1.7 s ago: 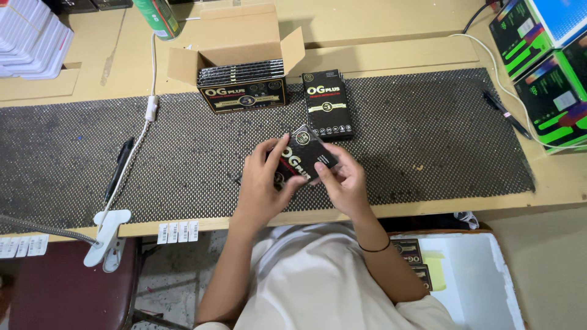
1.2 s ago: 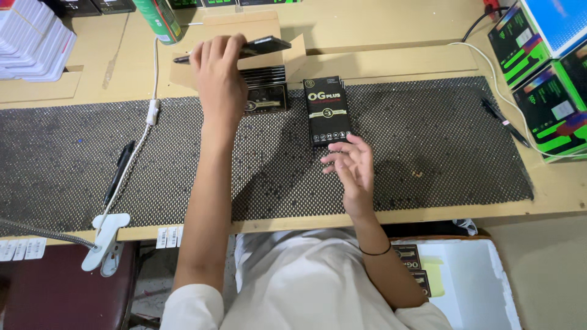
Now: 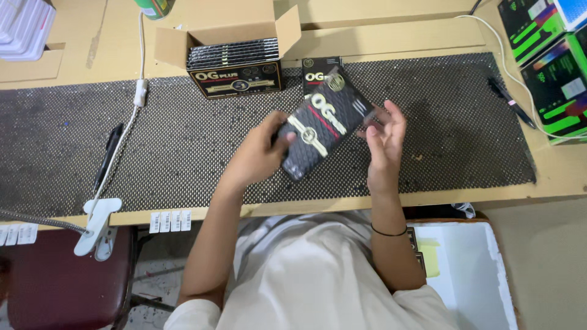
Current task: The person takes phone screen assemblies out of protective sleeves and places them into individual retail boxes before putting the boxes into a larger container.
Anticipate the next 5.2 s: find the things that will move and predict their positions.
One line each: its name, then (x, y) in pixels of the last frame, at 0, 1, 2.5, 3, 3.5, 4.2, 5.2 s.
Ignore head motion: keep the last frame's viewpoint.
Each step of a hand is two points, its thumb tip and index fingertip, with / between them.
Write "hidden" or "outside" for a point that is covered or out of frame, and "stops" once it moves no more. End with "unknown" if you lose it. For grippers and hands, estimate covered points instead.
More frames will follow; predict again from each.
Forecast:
black OG Plus bubble sleeve: (321, 125) (289, 164) (237, 153) stops
phone screen with orange flex cable: hidden (354, 138) (354, 134) (360, 131) (359, 133) (353, 134) (374, 121)
left hand: (293, 145)/(297, 127) (304, 193)/(299, 140) (337, 189)/(338, 190) (337, 186)/(340, 193) (326, 189)/(337, 200) (341, 192)/(338, 186) (319, 231)/(320, 225)
right hand: (370, 127)/(387, 105) (384, 120)/(378, 137) (342, 153)/(360, 115) (351, 145)/(367, 115) (351, 148)/(368, 112) (342, 149)/(366, 111) (364, 134)/(388, 104)

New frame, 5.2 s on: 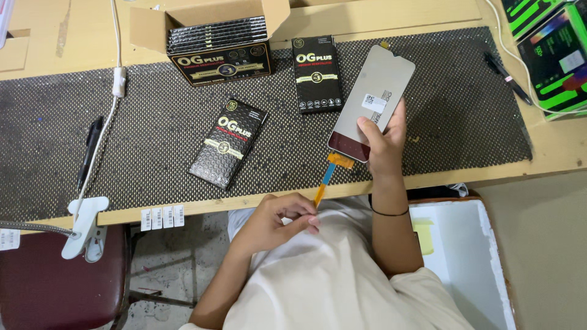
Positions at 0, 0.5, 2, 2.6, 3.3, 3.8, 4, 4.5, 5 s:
phone screen with orange flex cable: (371, 104) (372, 101) (297, 164) (296, 125) (313, 136) (282, 115) (279, 115) (286, 121) (295, 123)
clear printed protective film: hidden hidden hidden hidden (313, 136) (328, 159) (335, 164) (335, 177) (337, 178)
left hand: (318, 221)/(319, 214) (321, 231)/(322, 222) (311, 184)/(314, 178) (265, 158)/(271, 142) (311, 172)/(297, 143) (290, 159)/(257, 129) (287, 165)/(250, 132) (290, 178)/(253, 142) (290, 180)/(258, 143)
right hand: (361, 117)/(384, 84) (361, 116)/(384, 85) (309, 153)/(294, 163) (333, 133)/(337, 97) (326, 130)/(328, 134) (371, 136)/(375, 133) (379, 141)/(379, 137) (387, 157)/(388, 153) (388, 155)/(388, 153)

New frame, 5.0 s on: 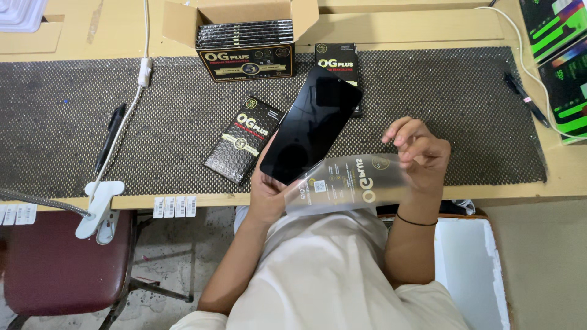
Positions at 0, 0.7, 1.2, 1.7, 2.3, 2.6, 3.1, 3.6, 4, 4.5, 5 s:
phone screen with orange flex cable: (311, 125) (315, 130) (317, 132) (319, 136) (317, 136) (316, 136) (342, 183) (339, 174) (335, 149) (324, 135) (328, 139)
clear printed protective film: (349, 182) (350, 184) (348, 186) (346, 189) (347, 188) (349, 174) (348, 159) (340, 161) (339, 148) (324, 135) (328, 139)
left hand: (301, 181)/(273, 141) (303, 187)/(281, 146) (301, 189)/(283, 148) (299, 193)/(283, 152) (301, 192)/(284, 151) (306, 180)/(288, 135) (305, 175)/(318, 159) (295, 162)/(310, 155) (292, 156)/(305, 145) (285, 150)/(301, 138) (291, 158)/(304, 144)
right hand: (401, 163)/(402, 161) (405, 167)/(404, 164) (403, 169)/(405, 166) (400, 176)/(401, 173) (400, 176)/(400, 171) (396, 162)/(398, 158) (386, 132)/(388, 129) (389, 135)/(393, 134) (391, 133)/(395, 130) (306, 175)/(302, 168) (347, 130)/(345, 131)

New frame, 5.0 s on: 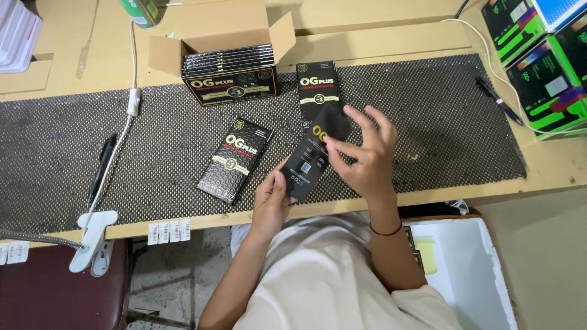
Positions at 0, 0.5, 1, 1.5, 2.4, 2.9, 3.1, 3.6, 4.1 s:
phone screen with orange flex cable: (314, 152) (322, 148) (321, 158) (312, 167) (311, 167) (290, 147) (244, 154) (135, 191) (186, 178)
clear printed protective film: (314, 152) (322, 148) (321, 158) (312, 167) (311, 167) hidden hidden hidden hidden
left hand: (279, 174)/(291, 159) (282, 179)/(293, 163) (302, 174)/(306, 173) (306, 177)/(303, 177) (271, 174)/(283, 161) (288, 185)/(284, 153) (253, 182)/(224, 157) (196, 231)/(135, 187) (218, 220)/(171, 176)
right hand: (330, 143)/(328, 144) (342, 152)/(330, 149) (318, 162)/(318, 150) (310, 171)/(308, 157) (308, 169)/(307, 161) (323, 186)/(317, 134) (327, 175)/(306, 146) (194, 214)/(191, 208) (243, 181)/(248, 178)

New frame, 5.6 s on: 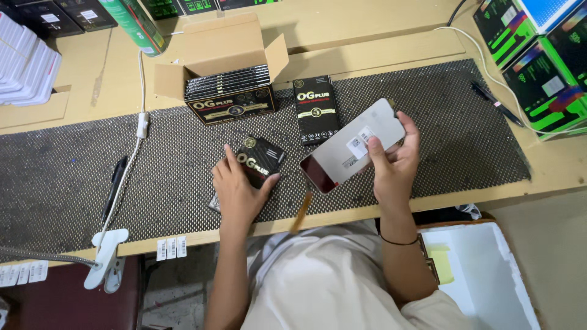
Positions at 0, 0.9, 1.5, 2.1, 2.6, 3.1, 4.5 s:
black OG Plus bubble sleeve: (251, 167) (280, 167) (231, 60) hidden hidden hidden hidden
black OG Plus bubble sleeve: (316, 109) (316, 109) (316, 109) (316, 109) (308, 167) (301, 176) (257, 174)
left hand: (281, 177)/(225, 147) (281, 172)/(265, 137) (213, 62)/(227, 48) (312, 108)/(295, 124) (281, 172)/(285, 157) (304, 202)/(287, 154) (325, 202)/(321, 208)
right hand: (376, 138)/(402, 115) (322, 170)/(328, 144) (327, 162)/(333, 136) (336, 157)/(343, 137) (350, 152)/(361, 124) (335, 161)/(328, 159) (322, 167)/(327, 153)

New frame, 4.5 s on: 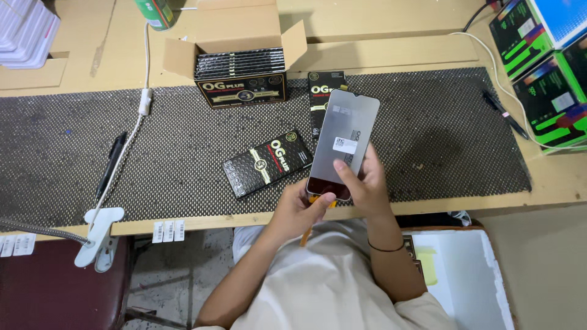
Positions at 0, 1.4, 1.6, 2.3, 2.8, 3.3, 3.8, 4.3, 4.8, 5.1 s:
phone screen with orange flex cable: (344, 145) (339, 145) (339, 148) (371, 128) (369, 126) (368, 128) (321, 157) (303, 181) (305, 152) (320, 151)
left hand: (333, 196)/(328, 201) (337, 205)/(332, 201) (334, 206)/(332, 202) (322, 235)/(323, 216) (329, 245)/(328, 239) (330, 249)/(328, 242) (316, 209)/(329, 224) (315, 205)/(315, 196) (273, 179)/(276, 168) (296, 192)/(286, 164)
right hand: (335, 160)/(341, 147) (332, 160)/(339, 144) (331, 162)/(338, 147) (362, 140)/(372, 127) (360, 137)/(369, 126) (358, 137)/(367, 126) (331, 161)/(322, 141) (317, 172)/(301, 192) (345, 158)/(355, 133) (361, 139)/(367, 130)

